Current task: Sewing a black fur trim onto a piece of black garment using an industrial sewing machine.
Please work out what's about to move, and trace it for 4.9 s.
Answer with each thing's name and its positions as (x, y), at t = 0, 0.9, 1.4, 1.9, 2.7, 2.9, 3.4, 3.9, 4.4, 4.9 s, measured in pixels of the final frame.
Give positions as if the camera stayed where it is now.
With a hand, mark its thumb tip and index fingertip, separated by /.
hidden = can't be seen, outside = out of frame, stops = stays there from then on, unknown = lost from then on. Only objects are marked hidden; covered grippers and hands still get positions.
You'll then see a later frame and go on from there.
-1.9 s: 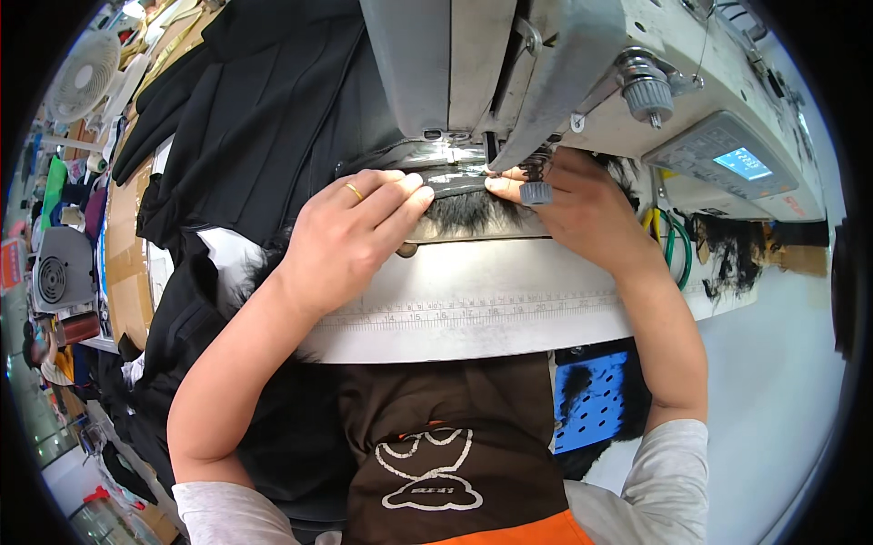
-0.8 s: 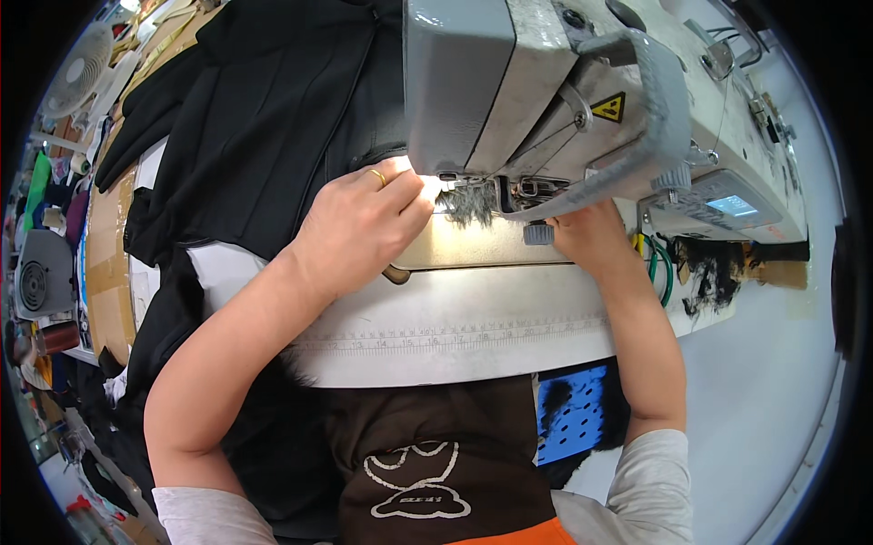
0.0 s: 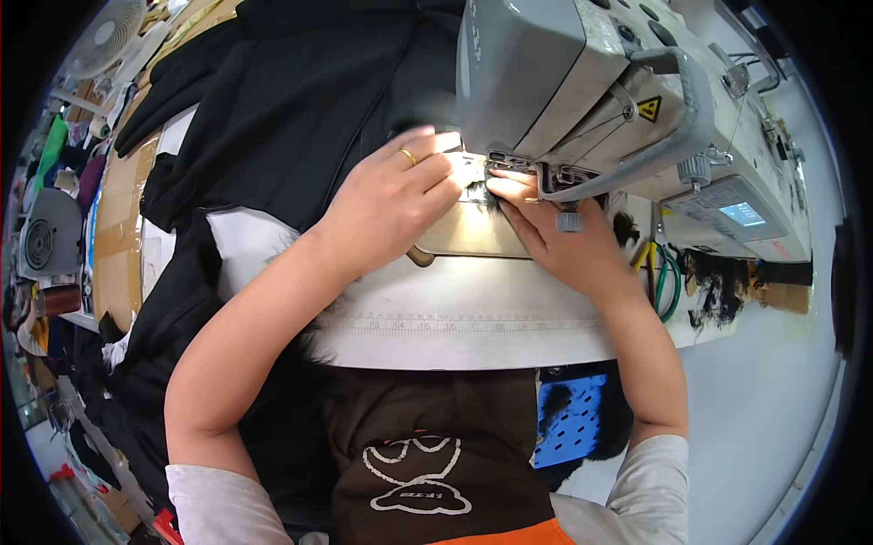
black fur trim strip: (477, 195) (475, 209) (471, 228) (478, 217) (489, 192) (489, 193) (495, 189) (473, 202) (475, 196) (481, 188)
left hand: (436, 201)/(446, 188) (419, 197)/(439, 179) (419, 213)/(440, 192) (428, 219)/(447, 194) (427, 205)/(426, 201) (427, 204)/(427, 199) (426, 200)/(428, 195) (435, 194)/(440, 176) (411, 202)/(435, 183) (411, 200)/(409, 200)
right hand: (521, 210)/(518, 192) (541, 223)/(530, 205) (537, 233)/(531, 223) (543, 224)/(530, 208) (552, 211)/(544, 199) (551, 210)/(545, 198) (554, 209)/(552, 200) (539, 217)/(525, 197) (564, 210)/(542, 193) (566, 208)/(547, 187)

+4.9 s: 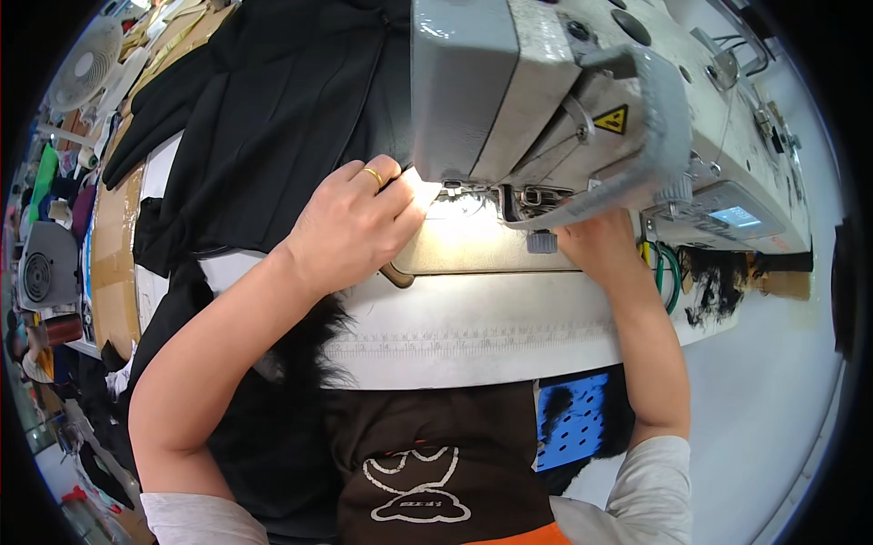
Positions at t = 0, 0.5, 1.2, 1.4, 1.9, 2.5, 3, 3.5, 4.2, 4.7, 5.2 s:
black fur trim strip: (464, 200) (475, 201) (451, 218) (460, 218) (469, 208) (478, 204) (478, 203) (461, 212) (461, 207) (470, 204) (480, 200)
left hand: (393, 217)/(389, 218) (393, 209)/(385, 214) (395, 218)/(412, 194) (397, 226)/(419, 206) (406, 219)/(412, 213) (408, 212)/(411, 211) (403, 208)/(406, 205) (403, 236)/(417, 210) (411, 233)/(424, 215) (410, 227)/(419, 216) (416, 222)/(423, 211)
right hand: (554, 214)/(533, 194) (558, 214)/(556, 208) (533, 227)/(519, 209) (545, 223)/(525, 203) (557, 215)/(541, 198) (554, 208)/(542, 189) (546, 201)/(555, 202) (533, 216)/(519, 198) (549, 197)/(560, 201) (557, 211)/(567, 206) (555, 200)/(562, 202)

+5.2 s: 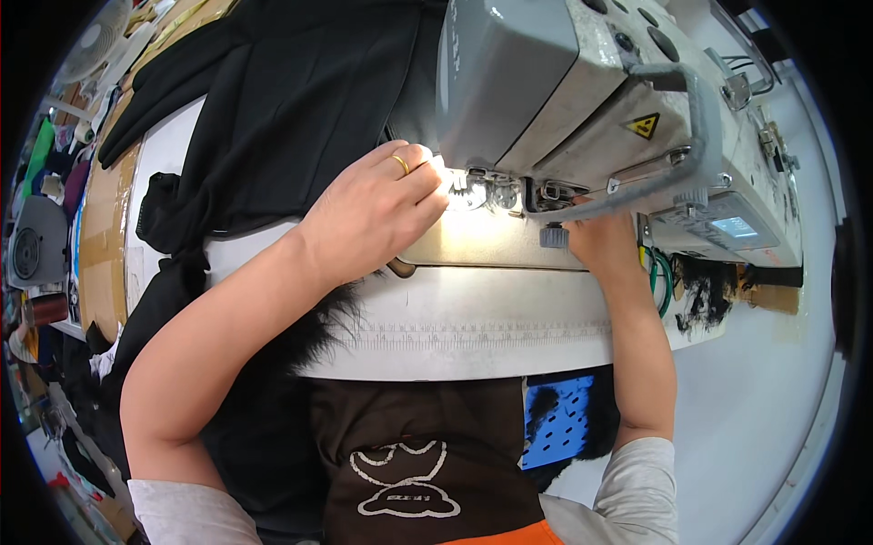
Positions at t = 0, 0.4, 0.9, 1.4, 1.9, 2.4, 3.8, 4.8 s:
black garment: (300, 109) (298, 111) (302, 105) (315, 99) (313, 103) (310, 106) (330, 107) (317, 106)
black fur trim strip: (480, 195) (476, 193) (439, 198) (446, 216) (450, 215) (458, 224) (465, 203) (452, 216)
left hand: (417, 213)/(425, 202) (418, 212)/(426, 199) (380, 194)/(390, 156) (400, 180)/(402, 159) (410, 207)/(417, 176) (387, 238)/(423, 195) (408, 199)/(419, 189) (412, 207)/(437, 188)
right hand: (554, 200)/(560, 203) (531, 202)/(529, 197) (531, 203)/(527, 192) (519, 206)/(517, 195) (519, 213)/(518, 198) (523, 214)/(517, 202) (555, 210)/(543, 194) (541, 205)/(540, 197)

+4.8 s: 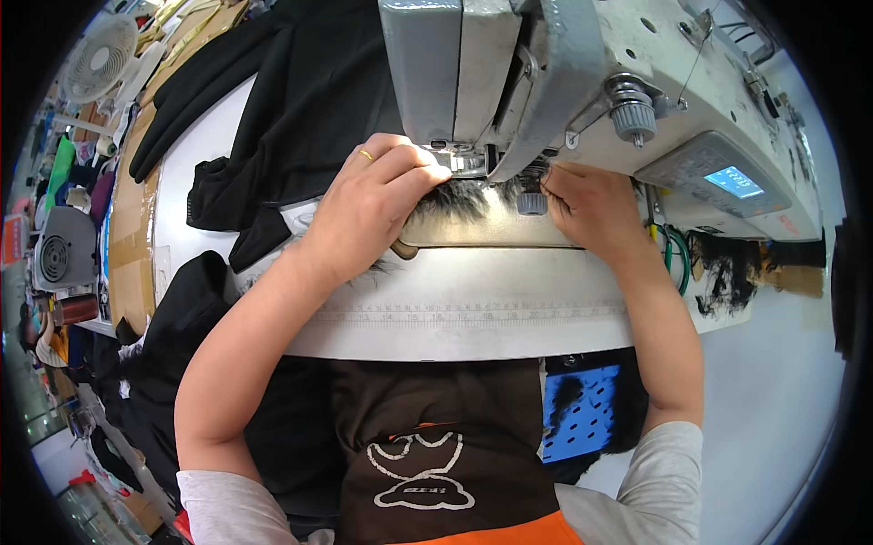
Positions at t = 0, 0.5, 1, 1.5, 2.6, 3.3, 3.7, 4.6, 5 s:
black garment: (321, 106) (328, 93) (337, 92) (336, 94) (339, 101) (345, 91) (350, 89) (345, 91) (346, 95)
black fur trim strip: (457, 200) (466, 193) (474, 189) (486, 184) (460, 208) (479, 185) (484, 188) (474, 186) (465, 206)
left hand: (417, 193)/(439, 174) (420, 192)/(439, 174) (418, 190)/(433, 176) (426, 185)/(435, 173) (396, 200)/(419, 181) (417, 191)/(422, 183) (420, 191)/(424, 182) (422, 182)/(427, 167) (415, 203)/(435, 178)
right hand: (548, 186)/(545, 178) (556, 187)/(560, 184) (569, 199)/(580, 187) (573, 192)/(578, 182) (519, 203)/(510, 186) (559, 190)/(546, 171) (561, 199)/(574, 203) (527, 198)/(526, 186) (523, 197)/(517, 187)

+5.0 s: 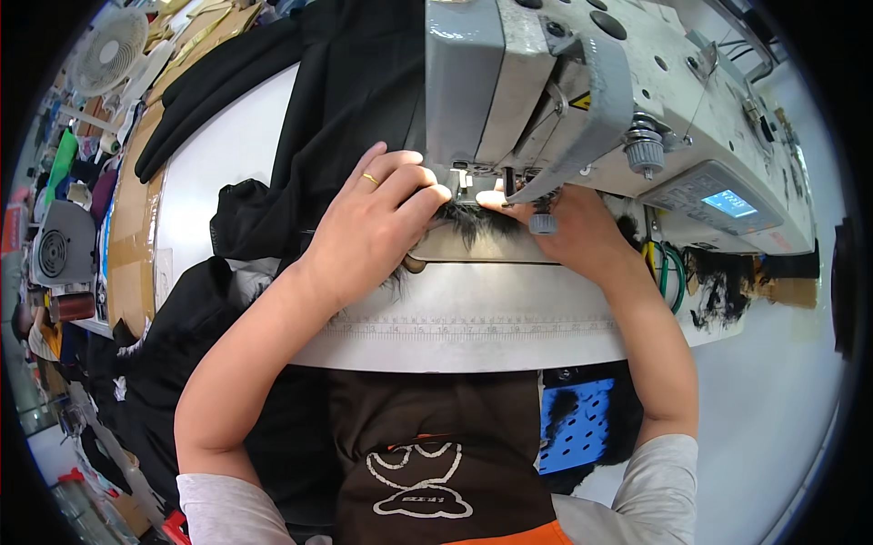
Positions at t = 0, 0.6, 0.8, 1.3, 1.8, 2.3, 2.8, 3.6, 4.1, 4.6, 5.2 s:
black garment: (357, 106) (347, 107) (326, 115) (292, 137) (315, 127) (320, 116) (321, 125) (323, 127) (331, 125) (325, 122) (329, 128)
black fur trim strip: (471, 222) (421, 231) (399, 238) (389, 265) (414, 254) (426, 253) (457, 229) (470, 223) (485, 202) stops
left hand: (422, 218)/(443, 194) (365, 206)/(355, 176) (328, 166)/(304, 144) (141, 217)/(140, 220) (390, 129)/(362, 81) (425, 135)/(421, 113) (411, 220)/(428, 198) (410, 232)/(435, 202) (422, 219)/(441, 200) (424, 210)/(429, 203) (430, 206)/(433, 199)
right hand: (526, 214)/(521, 204) (534, 218)/(516, 208) (535, 217)/(520, 204) (529, 216)/(520, 203) (542, 218)/(511, 204) (543, 218)/(519, 210) (535, 220)/(498, 211) (555, 214)/(535, 203) (566, 201)/(545, 186) (567, 203)/(561, 195) (541, 202)/(544, 198)

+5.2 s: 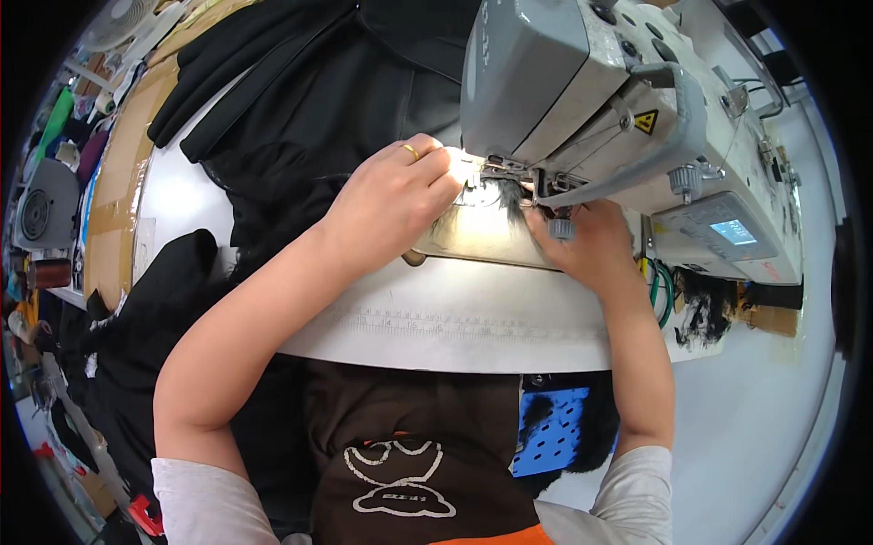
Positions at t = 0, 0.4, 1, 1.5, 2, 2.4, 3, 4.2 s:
black fur trim strip: (491, 198) (464, 216) (481, 206) (489, 204) (499, 194) (501, 193) (478, 218) (480, 208)
left hand: (434, 198)/(439, 192) (406, 207)/(434, 190) (422, 199)/(447, 184) (422, 203)/(435, 194) (422, 194)/(430, 189) (427, 190)/(433, 185) (408, 203)/(430, 188) (416, 199)/(438, 182)
right hand: (545, 208)/(547, 204) (537, 223)/(535, 212) (564, 215)/(544, 190) (565, 208)/(558, 196) (566, 196)/(568, 197) (552, 203)/(561, 204) (551, 211)/(531, 196) (557, 211)/(559, 200)

